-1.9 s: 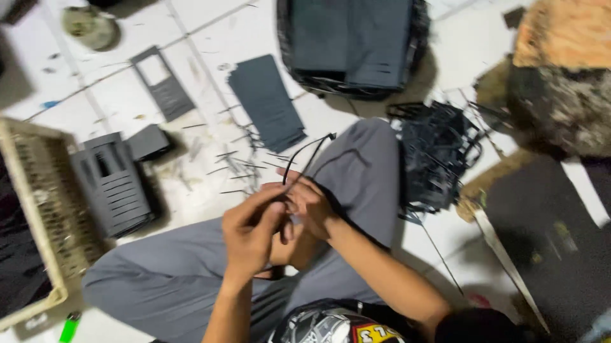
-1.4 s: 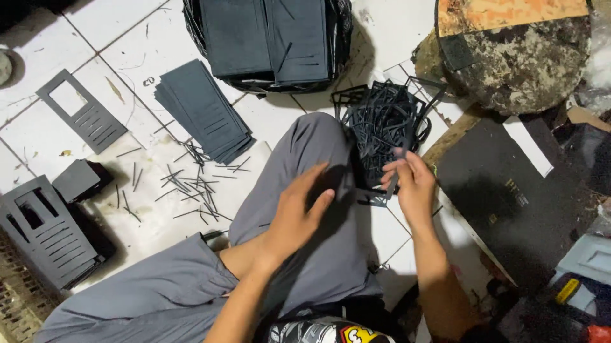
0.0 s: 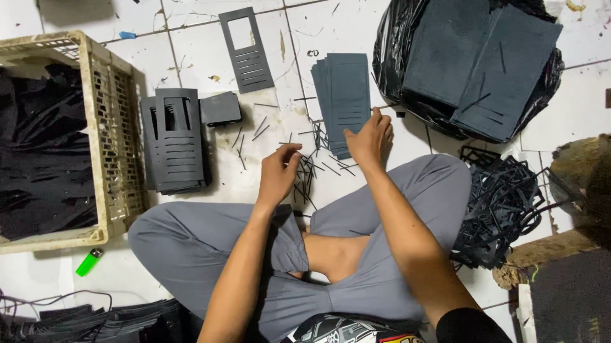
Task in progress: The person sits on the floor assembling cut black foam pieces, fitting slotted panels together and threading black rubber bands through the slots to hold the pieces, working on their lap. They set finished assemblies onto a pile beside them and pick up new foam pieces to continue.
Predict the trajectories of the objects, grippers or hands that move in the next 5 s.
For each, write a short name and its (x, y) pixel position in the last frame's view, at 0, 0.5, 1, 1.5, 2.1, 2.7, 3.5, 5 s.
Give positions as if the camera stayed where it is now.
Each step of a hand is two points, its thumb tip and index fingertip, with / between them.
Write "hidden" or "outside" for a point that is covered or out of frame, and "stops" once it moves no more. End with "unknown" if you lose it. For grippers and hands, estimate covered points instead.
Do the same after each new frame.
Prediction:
black slotted foam panel with open window: hidden hidden hidden (352, 98) (284, 149) (308, 155) (327, 142) (321, 143)
black foam panel with unpunched window: (349, 98) (349, 98) (353, 97) (352, 95) (286, 145) (308, 152) (327, 142) (327, 139)
left hand: (295, 156)/(300, 148) (294, 159)/(299, 151) (292, 161)/(297, 153) (293, 159)/(297, 151) (276, 139)/(281, 143) (300, 149)/(301, 143) (304, 160)/(303, 146) (303, 160)/(303, 150)
right hand: (347, 132)/(376, 110) (362, 124)/(372, 113) (370, 117)/(373, 109) (373, 118)/(374, 106) (277, 207)/(274, 195) (322, 152)/(321, 138) (343, 142)/(344, 136) (326, 145)/(330, 130)

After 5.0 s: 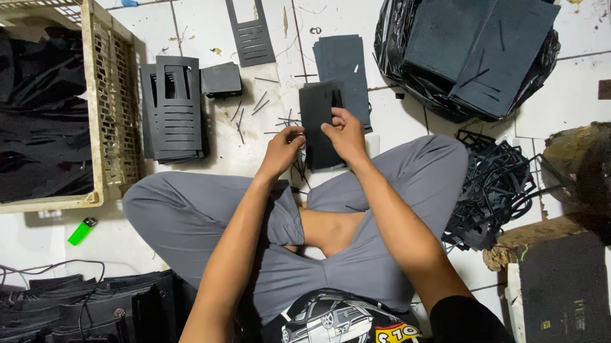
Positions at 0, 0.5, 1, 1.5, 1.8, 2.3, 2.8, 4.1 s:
black slotted foam panel with open window: (322, 125) (296, 140) (284, 140) (283, 150) (279, 150) (298, 148) (309, 162) (294, 159)
small black foam rectangle cutout: hidden (293, 128) (328, 108) (267, 94) (220, 74) stops
left hand: (304, 140)/(304, 131) (277, 118)/(283, 126) (263, 122)/(276, 131) (259, 134)/(271, 136) (256, 132)/(269, 134) (287, 124)/(290, 123) (304, 142)/(304, 148) (298, 136)/(301, 141)
right hand: (326, 127)/(331, 112) (304, 137)/(311, 113) (340, 109)/(345, 104) (282, 100)/(285, 92) (249, 82)/(254, 71) (324, 121)/(317, 118) (312, 139)/(311, 135) (315, 133)/(310, 137)

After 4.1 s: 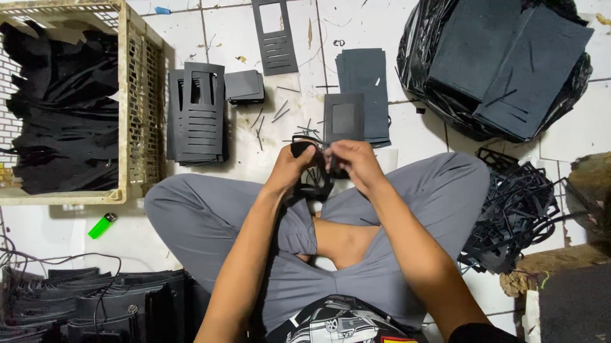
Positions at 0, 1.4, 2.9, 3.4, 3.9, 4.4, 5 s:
black slotted foam panel with open window: (311, 170) (323, 140) (293, 122) (299, 131) (323, 150) (387, 164) (391, 156)
thin black foam border offcut: (322, 167) (347, 128) (324, 163) (367, 124) (500, 193) (605, 242) (552, 193)
left hand: (316, 148)/(318, 152) (299, 132)/(306, 144) (278, 121)/(283, 116) (290, 129)/(293, 129) (309, 142)/(308, 146) (373, 177)/(374, 175) (370, 175)/(369, 180)
right hand: (333, 146)/(328, 149) (340, 130)/(336, 125) (323, 158)/(325, 167) (406, 144)/(400, 133) (609, 218)/(599, 196) outside (438, 195)/(423, 182)

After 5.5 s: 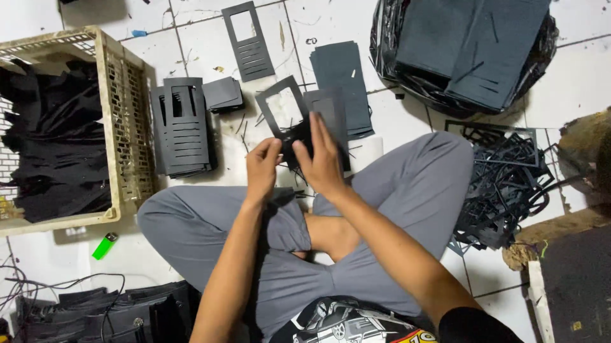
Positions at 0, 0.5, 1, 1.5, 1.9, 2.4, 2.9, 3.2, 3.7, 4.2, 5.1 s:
black slotted foam panel with open window: (290, 122) (294, 144) (286, 139) (282, 137) (288, 133) (287, 148) (292, 150) (290, 147) (287, 146) (287, 140) (282, 141)
right hand: (297, 140)/(310, 112) (341, 120)/(325, 121) (283, 156)/(289, 130) (284, 147)/(282, 144) (297, 145)/(295, 142) (287, 156)/(288, 158) (294, 152)/(293, 151) (298, 151)/(294, 149) (276, 160)/(284, 141) (334, 121)/(328, 125) (289, 150)/(288, 149)

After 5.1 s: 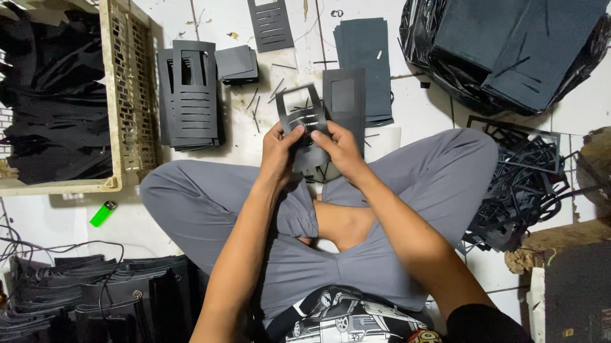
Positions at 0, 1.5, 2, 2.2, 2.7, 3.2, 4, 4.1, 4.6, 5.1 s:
black slotted foam panel with open window: (305, 125) (308, 132) (311, 128) (313, 129) (315, 129) (314, 128) (306, 114) (304, 104) (315, 126) (306, 120)
left hand: (300, 126)/(299, 125) (301, 126)/(304, 141) (313, 132)/(312, 135) (310, 134)/(312, 137) (303, 129)/(305, 127) (296, 125)/(299, 123) (293, 127)/(301, 130) (293, 127)/(300, 130) (294, 125)/(298, 125) (286, 117)/(290, 118)
right hand: (312, 135)/(310, 134) (306, 144)/(312, 136) (321, 129)/(320, 129) (315, 134)/(317, 132) (350, 108)/(345, 113) (338, 118)/(330, 126) (325, 122)/(316, 123) (323, 125)/(319, 126) (350, 117)/(347, 106) (334, 119)/(333, 110)

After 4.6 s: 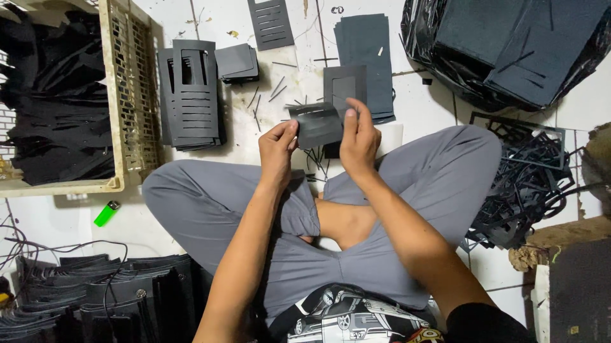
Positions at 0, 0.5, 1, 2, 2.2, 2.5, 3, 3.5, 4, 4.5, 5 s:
black slotted foam panel with open window: (316, 124) (306, 118) (310, 119) (294, 126) (296, 121) (303, 127) (302, 128) (304, 127) (299, 124) (295, 121) (307, 122)
left hand: (295, 123)/(298, 122) (287, 115)/(290, 115) (303, 126)/(309, 133) (286, 120)/(295, 129) (296, 120)/(299, 123) (307, 124)/(306, 127) (303, 125)/(304, 133) (300, 124)/(302, 128) (302, 121)/(305, 127) (296, 119)/(300, 126) (311, 122)/(310, 132)
right hand: (351, 115)/(348, 103) (335, 117)/(334, 107) (316, 125)/(314, 125) (305, 138)/(304, 133) (315, 128)/(327, 117) (311, 133)/(313, 132) (308, 138)/(312, 141) (317, 131)/(317, 128) (311, 127)/(312, 123) (354, 107)/(350, 113) (313, 130)/(315, 128)

